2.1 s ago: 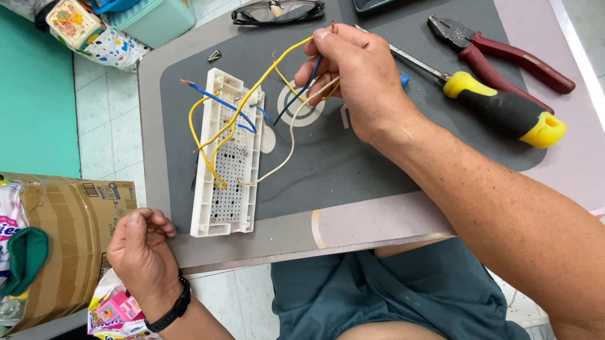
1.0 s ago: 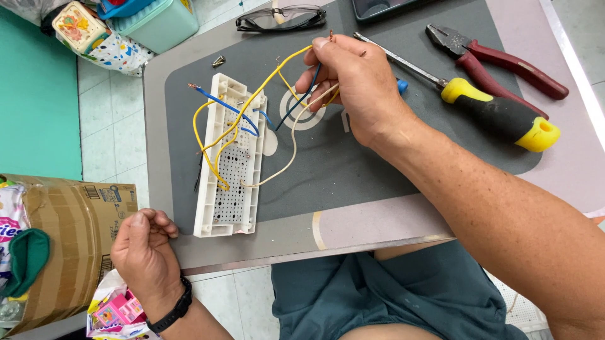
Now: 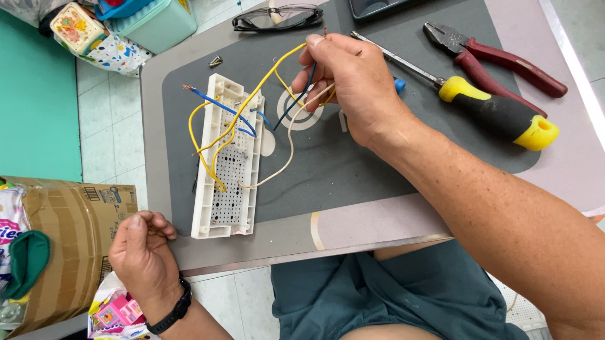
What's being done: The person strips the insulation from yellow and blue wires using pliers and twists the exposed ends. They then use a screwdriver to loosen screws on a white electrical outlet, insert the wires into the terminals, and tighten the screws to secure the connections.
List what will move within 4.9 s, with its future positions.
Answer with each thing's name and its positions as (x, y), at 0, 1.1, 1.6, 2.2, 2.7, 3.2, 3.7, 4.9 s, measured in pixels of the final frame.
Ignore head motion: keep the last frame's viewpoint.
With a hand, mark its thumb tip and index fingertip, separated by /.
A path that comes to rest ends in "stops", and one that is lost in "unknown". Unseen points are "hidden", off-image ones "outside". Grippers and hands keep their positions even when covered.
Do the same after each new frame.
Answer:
loose yellow wire: (250, 96) (254, 103) (247, 111) (238, 117) (216, 144) (239, 115) (231, 120) (191, 69)
loose yellow wire: (298, 101) (290, 98) (291, 93) (288, 92) (293, 95) (281, 92) (283, 94) (294, 89)
left hand: (138, 218)/(151, 217) (138, 218)/(150, 218) (142, 215)/(153, 212) (110, 183)/(128, 191) (281, 59)/(289, 37) (253, 49)/(271, 62) (274, 58)/(285, 51) outside
right hand: (311, 40)/(303, 65) (305, 43)/(297, 65) (293, 52)/(289, 59) (290, 55)/(285, 63) (290, 51)/(281, 40) (296, 55)/(280, 41) (295, 56)/(281, 41) (310, 65)/(298, 80)

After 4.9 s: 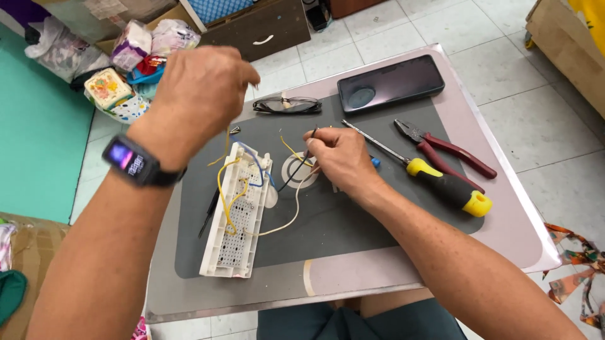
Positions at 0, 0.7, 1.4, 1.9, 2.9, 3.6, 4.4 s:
loose yellow wire: (228, 140) (256, 139) (269, 137) (279, 136) stops
loose yellow wire: (301, 159) (304, 161) (301, 128) (301, 137) (323, 150) (298, 155) (288, 157)
white wire: (298, 205) (293, 195) (291, 140) (268, 201) (270, 203) (278, 208) (290, 218)
left hand: (231, 75)/(255, 80) (286, 103)/(300, 100) (289, 129)/(297, 132) (291, 125)/(294, 139) (294, 134)/(266, 151) (309, 135)/(288, 150) (283, 157)/(265, 162)
right hand: (314, 143)/(304, 153) (320, 116)/(313, 139) (302, 139)/(295, 122) (308, 128)/(301, 126) (309, 128)/(304, 137) (296, 138)/(302, 151) (296, 169)/(299, 180)

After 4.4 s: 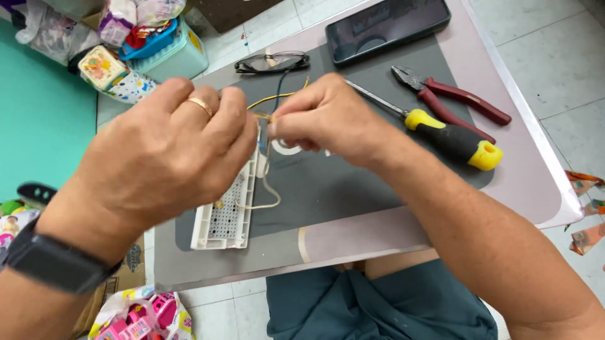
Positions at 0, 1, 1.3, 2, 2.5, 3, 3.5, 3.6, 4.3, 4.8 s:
white outlet board with switch and attached wires: (227, 206) (227, 206) (227, 206) (227, 206) (227, 206) (227, 206) (227, 206) (227, 206) (214, 185) (219, 179)
loose yellow wire: (265, 117) (274, 114) (280, 116) (260, 20) (283, 84) (279, 94) stops
white wire: (268, 184) (253, 193) (254, 200) (247, 212) (243, 219) (226, 227) (284, 206) (283, 212) (300, 198) (303, 196)
left hand: (247, 116)/(230, 124) (233, 104)/(244, 97) (257, 135)/(254, 146) (300, 213)/(310, 202) (307, 222)/(310, 213) (286, 207)/(298, 218) (258, 261)/(243, 252) (223, 251)/(189, 245) (210, 232)/(182, 220) (230, 227)/(193, 209)
right hand: (273, 130)/(278, 143) (266, 128)/(260, 146) (271, 125)/(274, 145) outside (257, 60)/(267, 59) (331, 176)/(322, 153) (344, 199)/(333, 197) (343, 198)/(332, 203) (382, 179)/(364, 173) (380, 178)/(371, 163)

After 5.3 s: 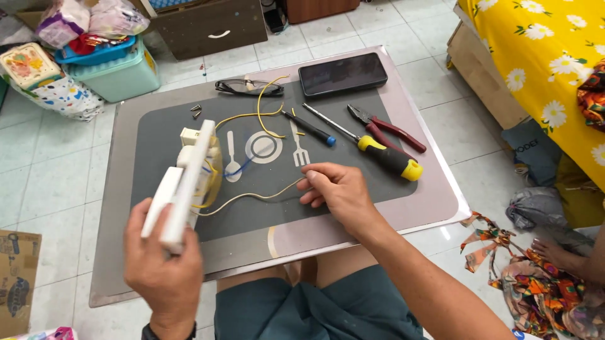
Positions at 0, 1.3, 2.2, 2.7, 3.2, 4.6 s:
white outlet board with switch and attached wires: (189, 181) (258, 185) (253, 187) stops
white three-socket outlet cover: (163, 201) (254, 201) (249, 204) (246, 205) stops
black screwdriver with blue cap: (310, 127) (336, 119) (246, 205) (228, 213) (242, 209) (227, 196)
left hand: (176, 225)/(169, 207) (280, 239)/(239, 186) (267, 233)/(237, 191) stops
right hand: (311, 174)/(299, 172) (355, 105)/(359, 111) (236, 201)/(237, 201) (220, 204)/(219, 203) (228, 212)/(218, 204) (205, 196)/(216, 192)

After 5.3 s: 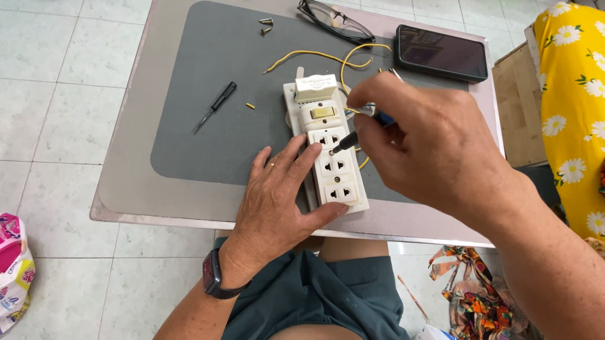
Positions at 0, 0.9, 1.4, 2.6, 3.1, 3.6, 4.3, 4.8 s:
white three-socket outlet cover: (334, 167) (333, 168) (333, 168) (333, 168) (330, 167) (337, 164) (305, 131) (216, 18)
black screwdriver with blue cap: (362, 132) (349, 131) (357, 120) (349, 128) (361, 119) (478, 150) (439, 179) (430, 180)
left hand: (344, 207)/(317, 146) (342, 207)/(316, 148) (343, 206)/(317, 147) (342, 207)/(317, 146) (349, 211)/(318, 146) (358, 187)/(342, 144) (333, 158)/(302, 100) (235, 33)/outside
right hand: (366, 116)/(359, 108) (355, 129)/(329, 103) (321, 130)/(341, 93) (363, 127)/(328, 87) (341, 121)/(350, 90) (489, 135)/(496, 115) (453, 174)/(460, 159) (459, 171)/(455, 156)

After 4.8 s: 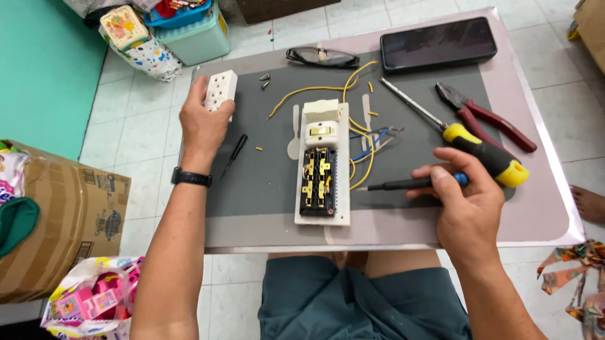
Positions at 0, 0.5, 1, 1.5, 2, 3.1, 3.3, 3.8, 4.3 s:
white three-socket outlet cover: (221, 93) (234, 100) stops
black screwdriver with blue cap: (411, 183) (416, 185) (420, 184) (414, 184) (347, 150) (290, 138) (292, 130) (297, 145) (318, 157)
left hand: (228, 102)/(204, 77) (243, 132)/(222, 103) (330, 226)/(313, 191) (331, 223)/(311, 191) (330, 224)/(311, 191) (325, 222)/(307, 194) (324, 224)/(304, 195) (323, 224)/(306, 193) (310, 182)/(312, 189)
right hand: (437, 168)/(435, 153) (448, 160)/(448, 144) (435, 168)/(456, 147) (433, 166)/(446, 149) (351, 138)/(361, 115) (282, 136)/(289, 138) (283, 137)/(279, 121) (278, 147)/(273, 128) (301, 160)/(298, 146)

